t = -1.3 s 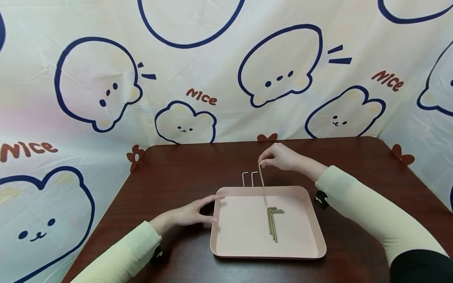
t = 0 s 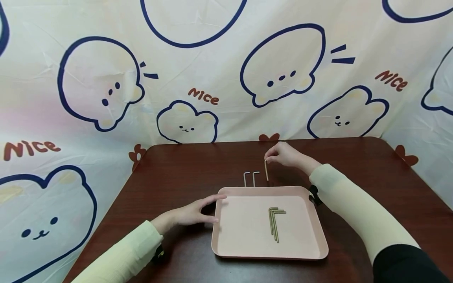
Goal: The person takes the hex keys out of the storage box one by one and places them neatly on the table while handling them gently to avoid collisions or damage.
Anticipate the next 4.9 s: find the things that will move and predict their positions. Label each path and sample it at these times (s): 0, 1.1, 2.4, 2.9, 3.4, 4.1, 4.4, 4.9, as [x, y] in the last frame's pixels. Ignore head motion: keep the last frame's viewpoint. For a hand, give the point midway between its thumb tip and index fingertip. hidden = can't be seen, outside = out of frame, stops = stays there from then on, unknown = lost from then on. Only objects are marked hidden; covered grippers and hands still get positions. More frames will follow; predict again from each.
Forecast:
brass hex key: [266, 169] [267, 178] stops
right hand: [261, 160] [262, 172] [263, 171] [271, 164] [273, 165] [273, 178] [274, 187] [274, 201]

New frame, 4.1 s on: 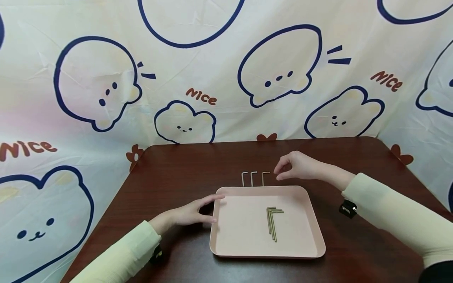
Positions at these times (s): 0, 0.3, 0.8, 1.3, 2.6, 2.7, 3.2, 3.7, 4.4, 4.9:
brass hex key: [274, 225] [274, 225] [274, 225] [274, 225] [276, 228] [276, 228] [275, 226] [275, 222] [276, 206] [274, 192]
right hand: [271, 178] [272, 187] [271, 200] [271, 212] [271, 215] [272, 215] [271, 212] [268, 207] [269, 193] [267, 179]

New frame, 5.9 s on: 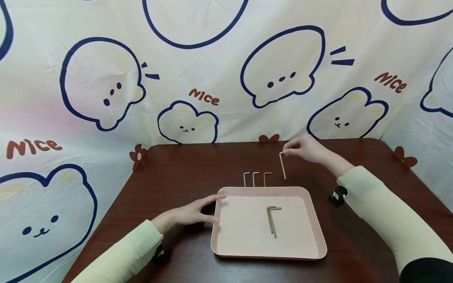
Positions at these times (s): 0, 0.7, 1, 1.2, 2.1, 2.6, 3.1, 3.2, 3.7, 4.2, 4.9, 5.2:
brass hex key: [282, 164] [281, 170] [280, 175] [279, 176] [276, 178] stops
right hand: [279, 153] [278, 159] [277, 165] [276, 168] [274, 172] [275, 170] [277, 166] [277, 166] [279, 165] [279, 169] [274, 184] [272, 191]

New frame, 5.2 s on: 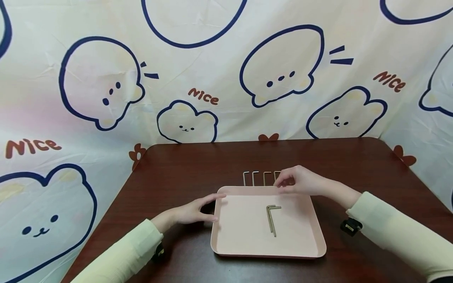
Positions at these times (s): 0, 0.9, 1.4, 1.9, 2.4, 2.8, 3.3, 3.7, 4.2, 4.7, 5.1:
brass hex key: [272, 221] [272, 221] [272, 223] [274, 224] [274, 223] [275, 219] [276, 213] [276, 210] [276, 203] [278, 192] [279, 185]
right hand: [272, 191] [269, 210] [270, 211] [272, 210] [270, 208] [271, 206] [272, 199] [272, 195] [273, 189] [275, 180] [276, 173]

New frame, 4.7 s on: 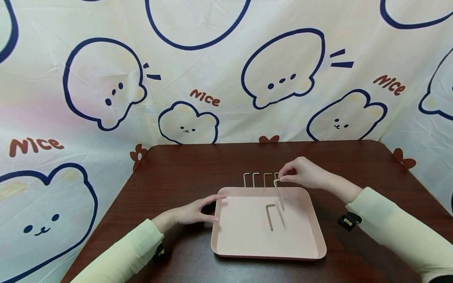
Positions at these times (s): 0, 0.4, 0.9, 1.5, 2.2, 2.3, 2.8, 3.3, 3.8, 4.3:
brass hex key: [278, 193] [280, 186] [281, 180] [284, 171] [287, 168] [288, 168] [289, 174] [287, 179] stops
right hand: [275, 181] [277, 174] [278, 168] [283, 159] [286, 157] [287, 158] [289, 165] [287, 172] stops

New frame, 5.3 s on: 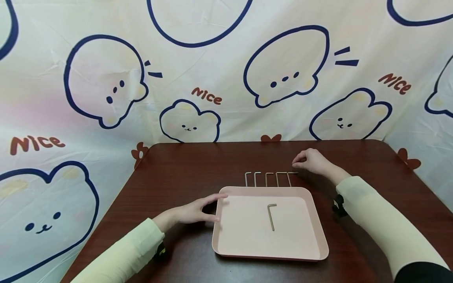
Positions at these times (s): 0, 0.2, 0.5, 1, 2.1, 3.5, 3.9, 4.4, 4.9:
right hand: [288, 165] [288, 164] [285, 163] [279, 165] [266, 184] [265, 207] [267, 210] stops

